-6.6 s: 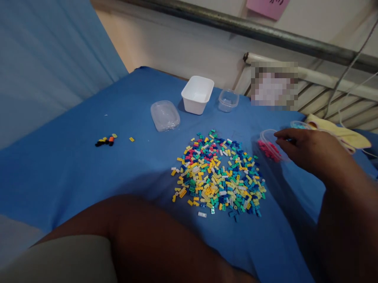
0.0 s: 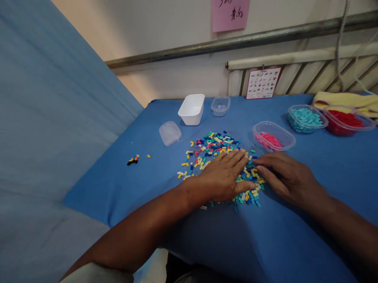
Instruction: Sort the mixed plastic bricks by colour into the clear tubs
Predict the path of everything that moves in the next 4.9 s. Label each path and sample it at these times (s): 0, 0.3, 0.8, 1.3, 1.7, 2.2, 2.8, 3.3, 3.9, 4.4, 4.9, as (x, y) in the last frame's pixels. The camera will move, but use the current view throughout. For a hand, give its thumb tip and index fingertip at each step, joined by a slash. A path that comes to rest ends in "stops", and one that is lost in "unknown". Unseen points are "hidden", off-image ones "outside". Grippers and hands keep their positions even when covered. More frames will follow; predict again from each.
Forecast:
small pink brick: hidden hidden hidden (202, 150) (202, 150) (200, 156) (198, 164) (196, 160) (193, 154) (244, 137) hidden
left hand: (257, 188)/(248, 157) (269, 218)/(259, 175) (209, 155)/(208, 159) (195, 160)/(201, 158) (193, 161)/(201, 153) (198, 162)/(203, 156) (195, 164)/(197, 166) (197, 164)/(200, 166) (196, 160)/(198, 159) (247, 142)/(246, 142) (233, 137)/(235, 139)
right hand: (260, 171)/(251, 164) (252, 179)/(242, 158) (257, 177)/(245, 168) (257, 177)/(246, 170) (258, 178)/(246, 171) (255, 179)/(246, 171) (256, 179)/(247, 172) (255, 180)/(246, 172) (254, 184)/(246, 177) (254, 174)/(247, 172) (255, 172)/(249, 172)

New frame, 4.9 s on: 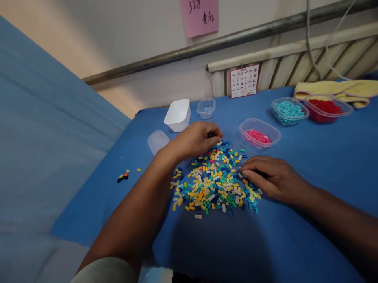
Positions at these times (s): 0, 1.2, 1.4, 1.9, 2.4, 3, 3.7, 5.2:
left hand: (220, 141)/(221, 143) (208, 161)/(211, 162) (209, 161)/(210, 163) (212, 162)/(214, 167) (227, 147)/(231, 147) (208, 150)/(214, 150) (198, 152)/(204, 151) (215, 177)/(220, 164)

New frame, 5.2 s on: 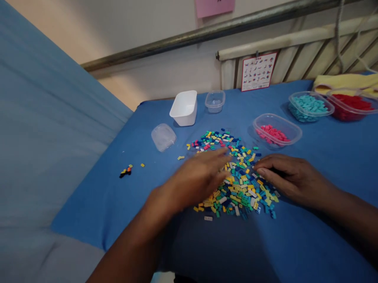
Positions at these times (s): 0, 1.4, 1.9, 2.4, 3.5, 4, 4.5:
few pink bricks: hidden (205, 159) hidden hidden (221, 146) (274, 118) hidden
left hand: (229, 175)/(233, 161) (199, 164)/(206, 158) (201, 160)/(204, 161) (224, 156)/(229, 156) (220, 150)/(220, 144) (274, 121)/(282, 114) (220, 138)/(224, 138)

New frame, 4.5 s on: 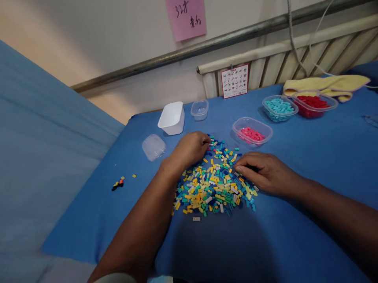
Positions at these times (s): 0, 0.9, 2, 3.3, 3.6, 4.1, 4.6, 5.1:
left hand: (205, 144)/(210, 143) (211, 151)/(214, 150) (215, 144)/(217, 146) (184, 152)/(189, 150) (183, 155)/(190, 149) (185, 155)/(192, 153) (192, 162)/(194, 157) (193, 163)/(196, 162)
right hand: (237, 169)/(236, 174) (238, 172)/(236, 174) (237, 170)/(235, 173) (238, 173)/(236, 175) (240, 175)/(235, 175) stops

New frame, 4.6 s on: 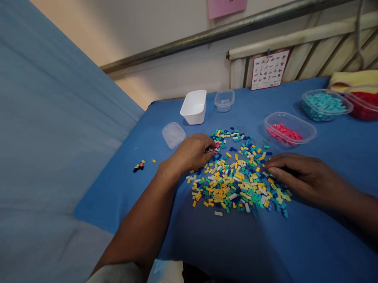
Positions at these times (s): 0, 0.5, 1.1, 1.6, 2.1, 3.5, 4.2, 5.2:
small bunch of pink bricks: (217, 145) (217, 146) hidden hidden hidden hidden hidden (240, 147)
left hand: (212, 153)/(215, 148) (214, 154)/(217, 153) (208, 150)/(211, 150) (201, 143)/(206, 145) (201, 146)/(206, 146) (218, 147)/(219, 147) (215, 148)/(221, 144) (242, 145)/(245, 140)
right hand: (271, 174)/(263, 172) (271, 175)/(263, 172) (271, 175)/(264, 172) (271, 175)/(264, 173) (270, 173)/(263, 172) (269, 169)/(264, 171) (270, 171)/(263, 171) (271, 171)/(263, 164)

